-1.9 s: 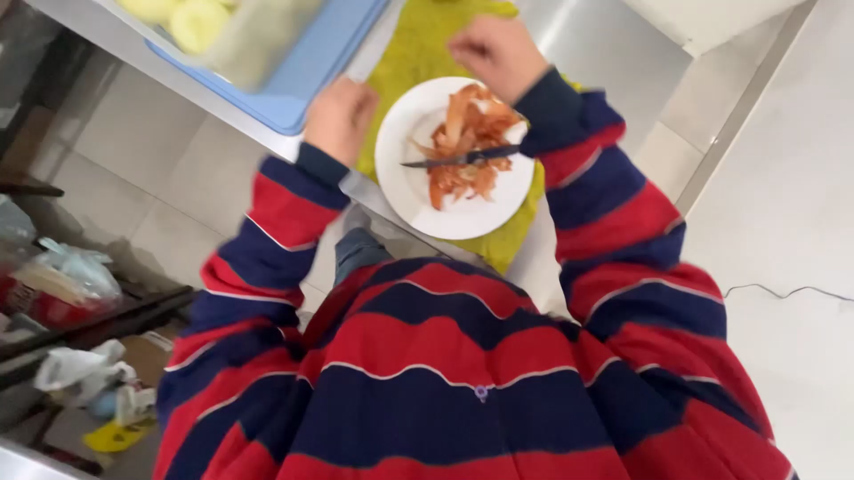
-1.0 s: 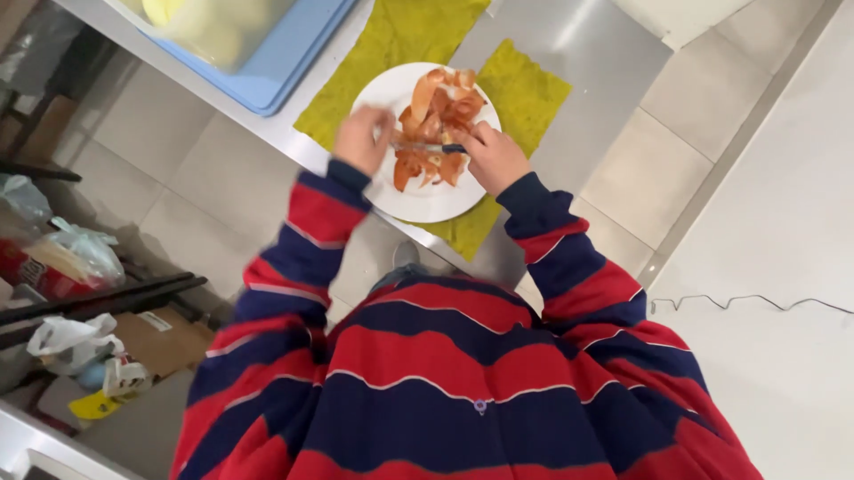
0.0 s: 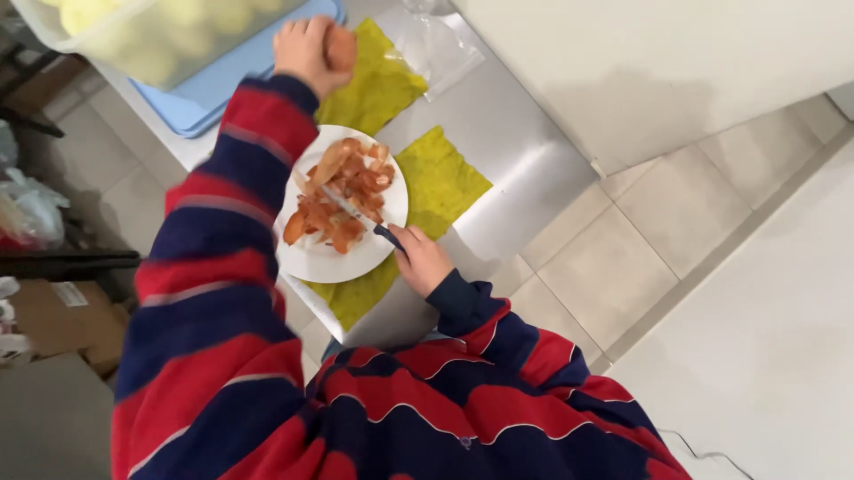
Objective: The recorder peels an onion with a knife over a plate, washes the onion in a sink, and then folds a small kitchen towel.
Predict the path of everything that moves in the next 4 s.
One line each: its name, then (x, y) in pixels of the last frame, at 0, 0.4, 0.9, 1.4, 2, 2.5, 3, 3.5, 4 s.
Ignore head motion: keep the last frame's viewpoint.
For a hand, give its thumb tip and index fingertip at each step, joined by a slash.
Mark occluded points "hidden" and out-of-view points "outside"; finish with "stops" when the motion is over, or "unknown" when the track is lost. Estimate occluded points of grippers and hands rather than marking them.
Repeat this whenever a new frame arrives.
small knife with dark handle: (366, 220) (346, 224) (347, 227) (348, 231) (344, 219) (333, 214) (338, 213) (322, 207) (329, 216)
onion: (338, 49) (288, 218) (304, 230) (319, 216) (313, 216) (313, 215) (317, 213) (311, 209) (304, 205)
left hand: (344, 72)/(332, 23) (303, 236)/(276, 201) (318, 239)/(287, 208) (340, 233)/(301, 193) (336, 228)/(290, 197) (332, 231)/(289, 195) (335, 228)/(297, 191) (333, 227)/(293, 190) (330, 223)/(292, 186)
right hand: (398, 251)/(389, 226) (375, 256)/(362, 227) (359, 262)/(347, 240) (365, 253)/(356, 229) (362, 236)/(346, 215) (359, 236)/(343, 213) (359, 233)/(347, 214) (356, 229)/(342, 209) (358, 232)/(344, 216)

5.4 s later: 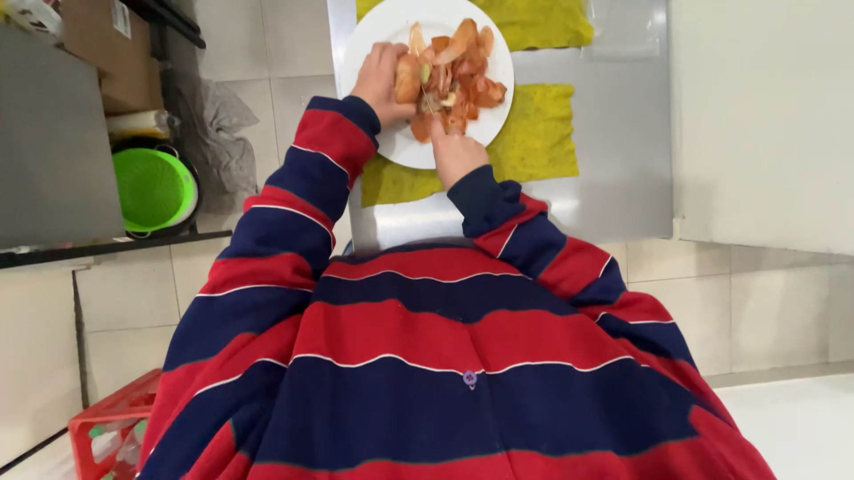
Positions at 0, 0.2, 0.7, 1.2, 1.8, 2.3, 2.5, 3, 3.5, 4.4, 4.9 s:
small knife with dark handle: (439, 112) (440, 113) (441, 107) (448, 96) (444, 110) (430, 122) (429, 122) (427, 115) (423, 102) (421, 91) (424, 101)
onion: (406, 79) (398, 78) (375, 64) (389, 82) (392, 113) (395, 112) (389, 101) (392, 98) (398, 93) (404, 90) (406, 87)
left hand: (412, 111)/(407, 52) (409, 104)/(397, 49) (371, 75)/(370, 36) (382, 69)/(390, 64) (383, 93)/(368, 90) (407, 143)/(390, 75) (399, 120)/(382, 65) (407, 120)/(390, 71) (410, 125)/(396, 73) (413, 117)/(398, 68) (410, 115)/(401, 64)
right hand: (444, 144)/(440, 123) (446, 146)/(441, 120) (451, 143)/(445, 125) (456, 138)/(460, 111) (456, 143)/(456, 120) (443, 155)/(442, 135) (442, 154)/(441, 129) (441, 150)/(442, 127) (434, 130)/(433, 113) (434, 131)/(434, 108) (433, 149)/(437, 117)

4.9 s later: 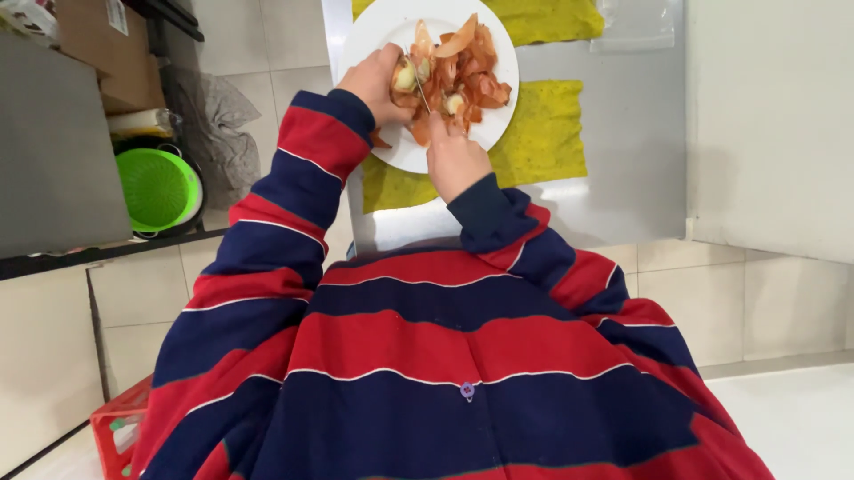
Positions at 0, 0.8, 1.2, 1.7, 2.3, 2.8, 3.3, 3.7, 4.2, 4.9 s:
small knife with dark handle: (423, 96) (425, 93) (428, 82) (448, 106) (425, 97) (427, 104) (426, 98) (430, 106) (444, 88) (464, 80)
onion: (404, 81) (407, 80) (408, 75) (384, 95) (389, 86) (395, 87) (405, 87) (407, 90) (423, 100) (419, 91)
left hand: (410, 111)/(398, 57) (411, 114)/(401, 60) (413, 111)/(401, 62) (398, 122)/(382, 68) (408, 117)/(388, 65) (414, 118)/(391, 68) (418, 116)/(395, 70) (420, 117)/(396, 75) (422, 118)/(411, 68) (429, 116)/(409, 65)
right hand: (433, 147)/(437, 112) (439, 134)/(436, 100) (440, 123)/(436, 95) (463, 134)/(463, 113) (440, 119)/(433, 107) (443, 126)/(434, 115) (445, 113)/(433, 104) (449, 118)/(439, 109) (469, 88)/(449, 85) (467, 112)/(465, 92)

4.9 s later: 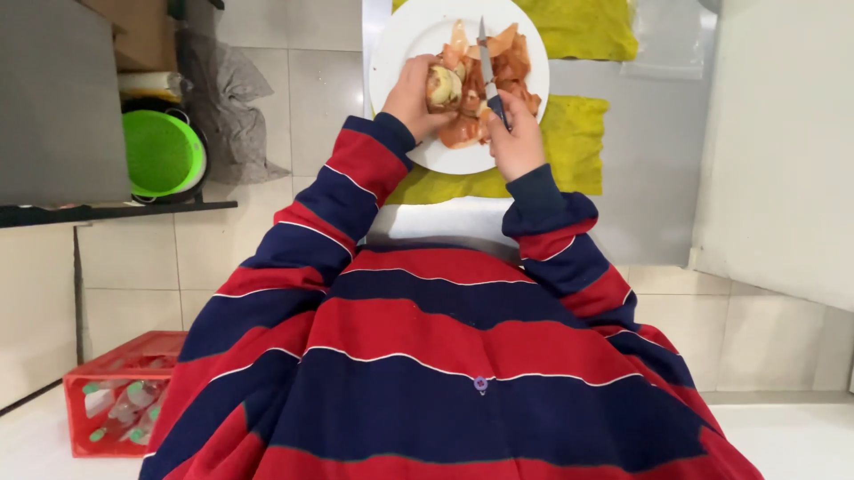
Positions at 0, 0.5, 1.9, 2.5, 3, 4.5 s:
small knife with dark handle: (490, 83) (464, 98) (484, 63) (498, 58) (513, 61) (452, 49)
onion: (443, 88) (415, 86) (456, 101) (435, 82) (409, 72) (355, 50)
onion half with brown skin: hidden hidden hidden (473, 91) (492, 88) hidden
left hand: (449, 114)/(436, 60) (424, 108)/(416, 50) (446, 89)/(449, 77) (420, 56)/(436, 55) (408, 75)/(415, 43) (358, 58)/(345, 17)
right hand: (488, 115)/(489, 95) (472, 129)/(477, 111) (440, 117)/(467, 77) (463, 104)/(475, 73) (478, 99)/(501, 65) (431, 78)/(443, 72)

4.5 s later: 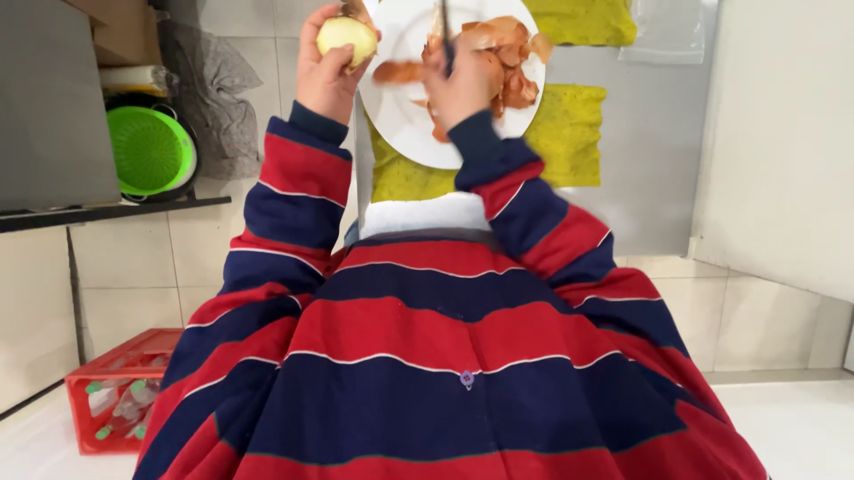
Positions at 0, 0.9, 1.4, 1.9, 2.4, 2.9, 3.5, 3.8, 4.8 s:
small knife with dark handle: (447, 37) (440, 111) (433, 101) (432, 106) (435, 107) (432, 110) (430, 99) (432, 97) (446, 90)
onion: (346, 40) (412, 88) (411, 88) (411, 84) (411, 86) (412, 89) (394, 73) (394, 65) (413, 69)
left hand: (349, 48)/(335, 4) (412, 108)/(406, 78) (412, 107)/(406, 82) (415, 102)/(407, 79) (413, 102)/(407, 78) (414, 108)/(409, 78) (406, 83)/(390, 60) (399, 76)/(393, 44) (416, 80)/(406, 43)
right hand: (426, 68)/(438, 61) (459, 157)/(454, 129) (451, 152)/(445, 118) (450, 160)/(446, 118) (451, 153)/(444, 117) (445, 152)/(442, 112) (448, 156)/(446, 114) (456, 154)/(449, 118) (462, 138)/(461, 107)

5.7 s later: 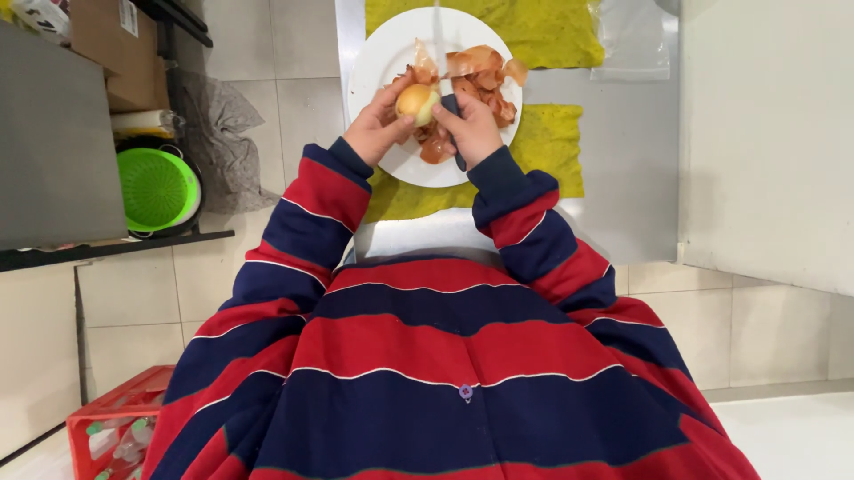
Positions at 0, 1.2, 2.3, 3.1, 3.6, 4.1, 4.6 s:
small knife with dark handle: (446, 87) (443, 81) (439, 98) (469, 92) (445, 138) (422, 129) (418, 121)
onion: (418, 103) (421, 100) (426, 108) (438, 103) (401, 117) stops
left hand: (410, 120)/(410, 75) (413, 107)/(406, 78) (410, 110)/(412, 108) (403, 110)/(404, 101) (414, 135)/(397, 95) (409, 138)/(402, 104) (407, 136)/(404, 105)
right hand: (436, 106)/(438, 112) (421, 120)/(427, 86) (420, 125)/(433, 99) (457, 103)/(450, 96) (446, 161)/(445, 125) (435, 172)/(435, 144) (429, 164)/(428, 136)

